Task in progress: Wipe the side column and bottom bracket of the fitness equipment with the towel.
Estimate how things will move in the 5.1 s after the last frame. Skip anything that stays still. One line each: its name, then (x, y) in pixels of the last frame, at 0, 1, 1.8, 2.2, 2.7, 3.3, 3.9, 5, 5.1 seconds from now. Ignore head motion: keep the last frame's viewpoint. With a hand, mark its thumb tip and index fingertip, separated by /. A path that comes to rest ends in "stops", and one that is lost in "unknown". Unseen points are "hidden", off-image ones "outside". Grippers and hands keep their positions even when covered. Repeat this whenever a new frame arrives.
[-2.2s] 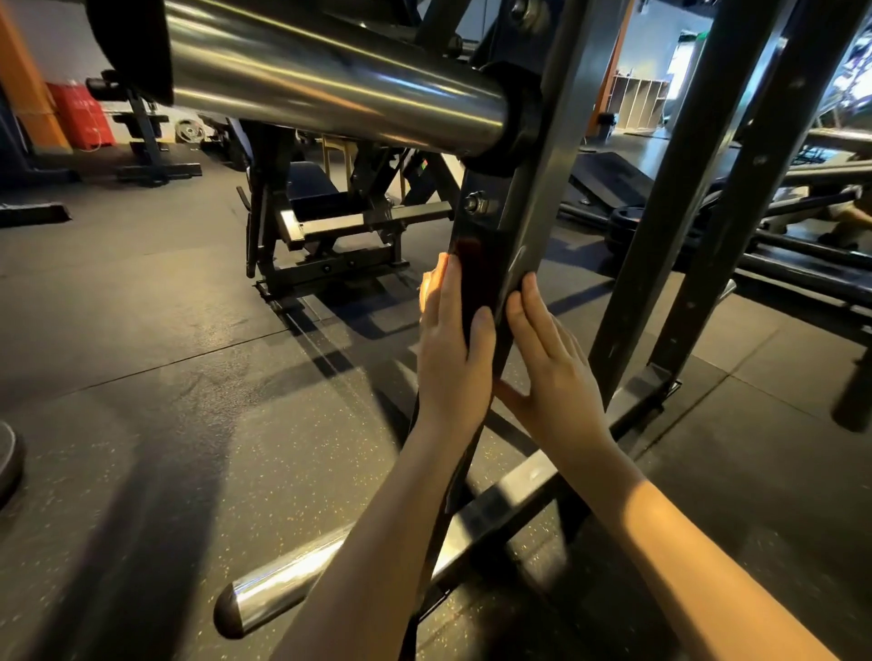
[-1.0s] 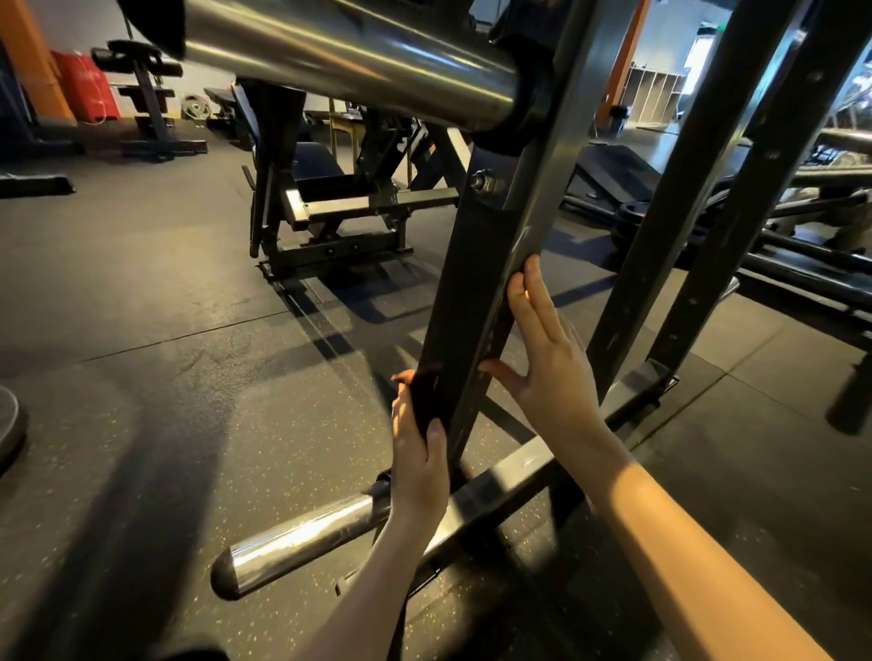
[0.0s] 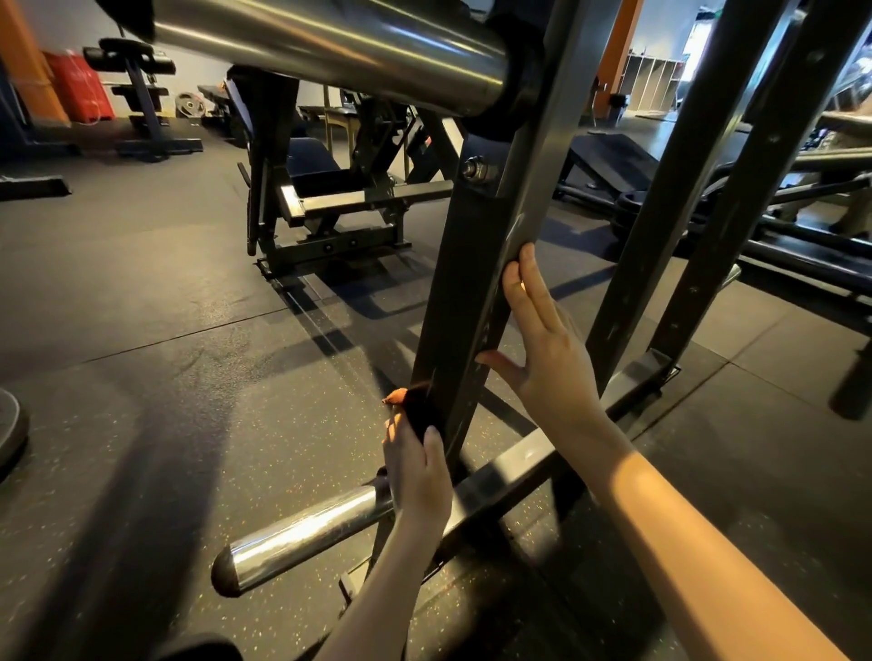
dark red towel: (416, 412) (421, 389) (434, 378) (438, 348) (439, 337) (449, 312) (565, 284) (530, 201) (542, 166)
left hand: (431, 425)/(422, 405) (430, 398)/(430, 385) (456, 400)/(420, 360) (467, 367)/(431, 321) (468, 357)/(434, 311) (465, 325)/(444, 284) (543, 276)/(571, 245) (484, 122)/(476, 31) (481, 126)/(480, 28)
right hand: (487, 358)/(515, 259) (489, 357)/(518, 258) (487, 356)/(507, 261) (485, 353)/(507, 261) (486, 355)/(511, 259) (488, 355)/(511, 258) (565, 280)/(542, 260) (517, 245)/(549, 188) (536, 199)/(563, 135)

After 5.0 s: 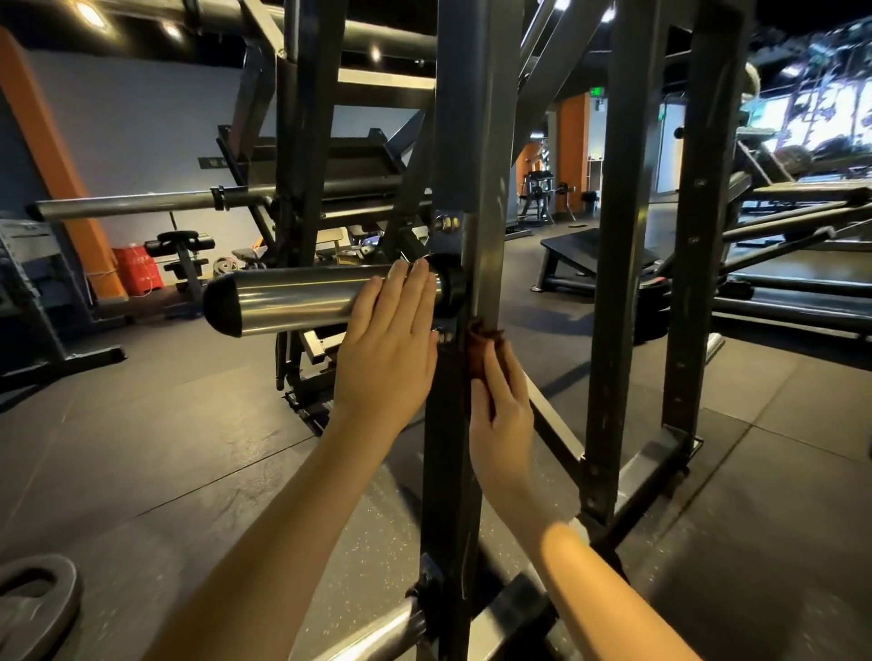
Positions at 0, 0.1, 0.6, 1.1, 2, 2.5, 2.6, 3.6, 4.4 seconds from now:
dark red towel: (480, 352) (480, 331) (482, 324) (490, 228) (492, 164) (484, 190) (484, 202) (488, 241) (492, 323)
left hand: (430, 320)/(417, 268) (429, 321)/(419, 267) (432, 316)/(415, 270) (447, 308)/(416, 282) (463, 242)/(442, 206) (462, 242)/(450, 197) (460, 245)/(448, 200) (453, 288)/(433, 254) (435, 314)/(408, 272)
right hand: (477, 384)/(491, 341) (481, 352)/(489, 310) (481, 354)/(493, 311) (492, 252)/(486, 215) (497, 194)/(497, 148) (490, 225)/(488, 171) (492, 232)/(483, 184) (493, 270)/(492, 218) (487, 362)/(500, 305)

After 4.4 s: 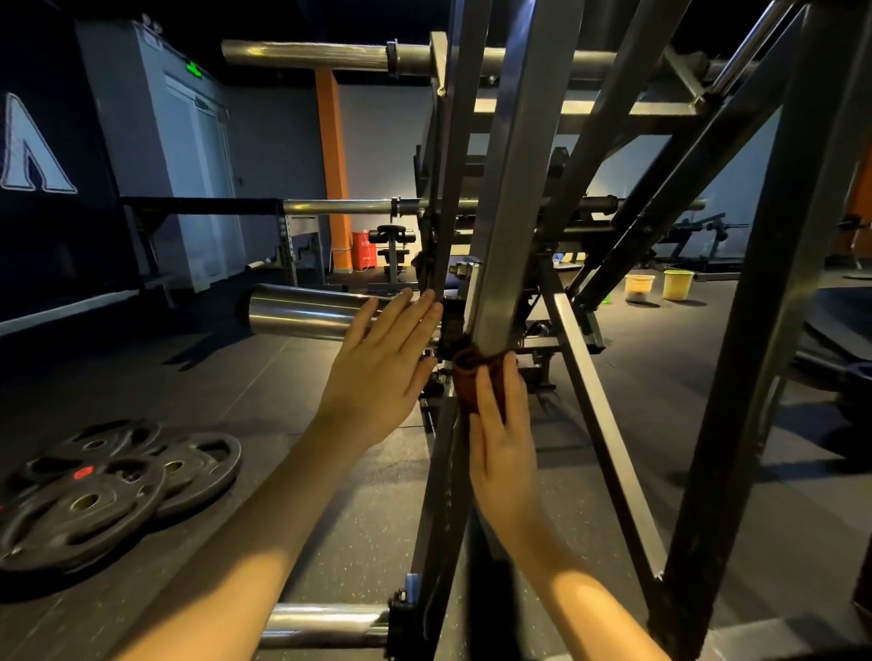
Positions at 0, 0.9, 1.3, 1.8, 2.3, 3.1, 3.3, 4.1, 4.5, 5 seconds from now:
dark red towel: (478, 379) (477, 413) (477, 425) (474, 432) (485, 405) (480, 403) (470, 457) (475, 422) (483, 415) (473, 475)
left hand: (430, 353)/(426, 308) (428, 350)/(429, 303) (431, 350)/(432, 301) (432, 352)/(433, 301) (432, 352)/(432, 302) (433, 353)/(433, 302) (433, 354)/(432, 302) (433, 356)/(434, 304) (432, 358)/(434, 307) (427, 470)/(442, 443)
right hand: (467, 416)/(485, 363) (466, 430)/(475, 405) (460, 440)/(472, 427) (462, 449)/(472, 435) (470, 420)/(481, 410) (462, 414)/(474, 415) (452, 467)/(463, 468) (459, 435)/(469, 436) (467, 429)/(480, 421) (461, 483)/(469, 471)

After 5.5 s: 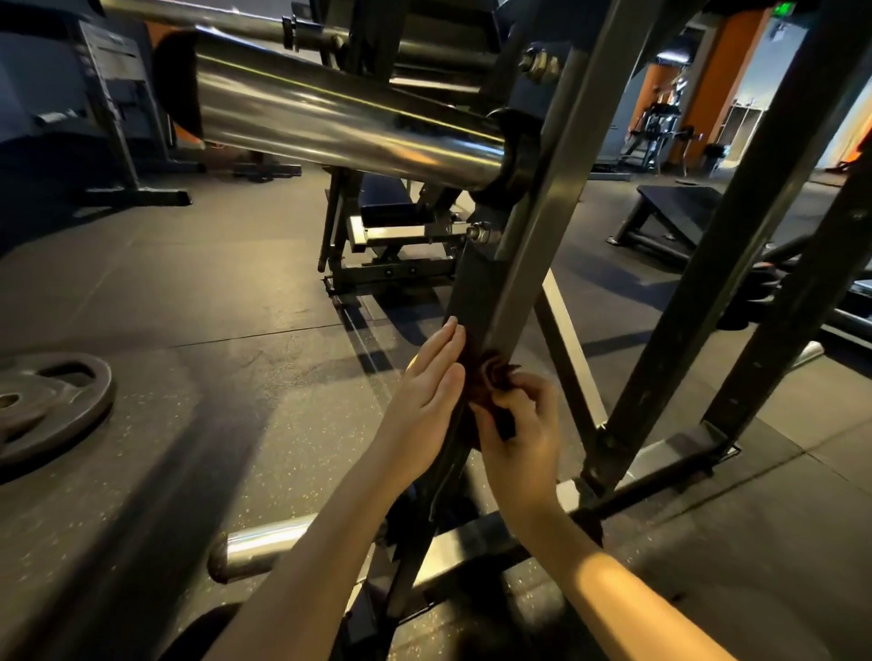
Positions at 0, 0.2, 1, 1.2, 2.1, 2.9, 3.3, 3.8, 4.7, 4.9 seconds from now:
dark red towel: (490, 390) (512, 340) (496, 366) (482, 422) (477, 455) (471, 460) (462, 475) (458, 495) (443, 524) (447, 509)
left hand: (464, 363)/(462, 325) (461, 366)/(463, 328) (458, 376)/(463, 342) (457, 382)/(459, 339) (449, 398)/(455, 362) (439, 427)/(447, 395) (441, 426)/(447, 395) (436, 440)/(441, 405) (390, 545)/(394, 477) (388, 549)/(394, 480)
right hand: (481, 402)/(488, 388) (505, 354)/(517, 331) (494, 369)/(498, 350) (472, 429)/(478, 415) (464, 467)/(466, 453) (461, 468)/(465, 446) (451, 484)/(454, 465) (439, 513)/(449, 499) (434, 537)/(439, 522) (428, 516)/(438, 508)

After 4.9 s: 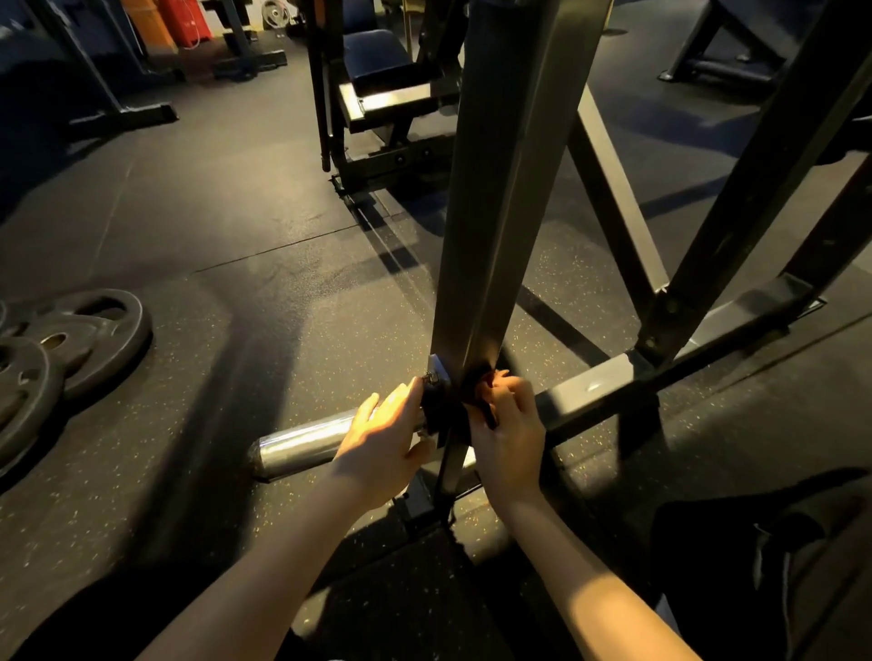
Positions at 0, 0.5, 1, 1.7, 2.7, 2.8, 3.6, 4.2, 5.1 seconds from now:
dark red towel: (486, 393) (482, 406) (481, 407) (484, 391) (481, 412) (479, 410) (490, 388) (493, 393) (569, 214)
left hand: (427, 437)/(423, 369) (432, 432)/(423, 368) (432, 435)/(424, 371) (431, 435)/(425, 376) (436, 419)/(437, 356) (434, 421)/(436, 356) (435, 425)/(432, 358) (438, 425)/(431, 357) (656, 162)/(653, 9)
right hand: (466, 401)/(476, 392) (462, 420)/(472, 404) (470, 418)/(475, 404) (464, 395)/(469, 384) (477, 429)/(478, 407) (469, 421)/(475, 401) (470, 403)/(477, 384) (480, 399)/(483, 385) (550, 195)/(572, 169)

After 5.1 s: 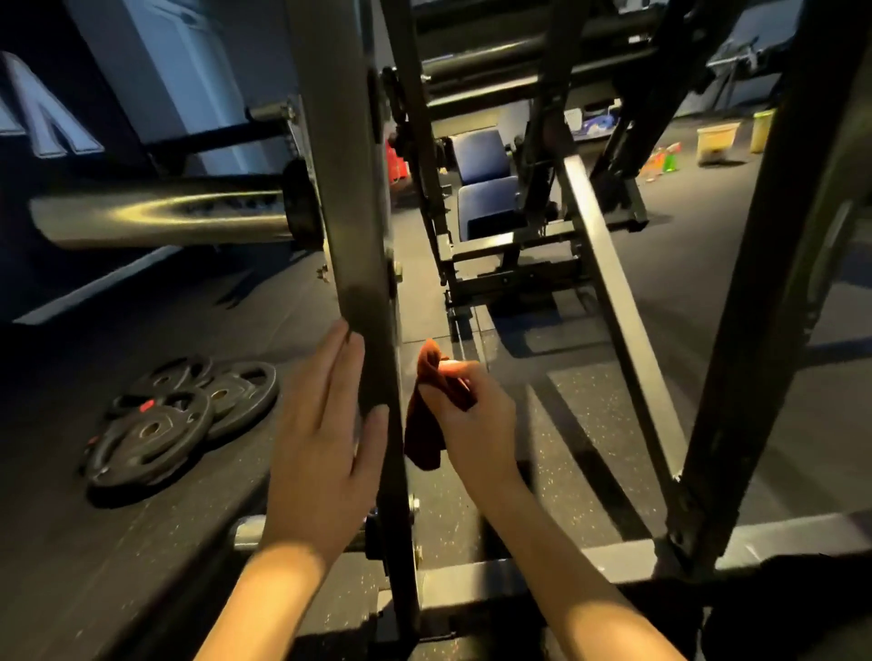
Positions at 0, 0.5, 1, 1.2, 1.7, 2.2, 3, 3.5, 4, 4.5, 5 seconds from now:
dark red towel: (431, 406) (436, 308) outside outside outside outside outside outside outside outside outside
left hand: (386, 407)/(359, 326) (371, 303)/(358, 208) (341, 27)/outside outside outside outside outside outside outside outside outside
right hand: (424, 388)/(431, 374) (430, 283)/(430, 261) outside outside outside outside outside outside outside outside outside

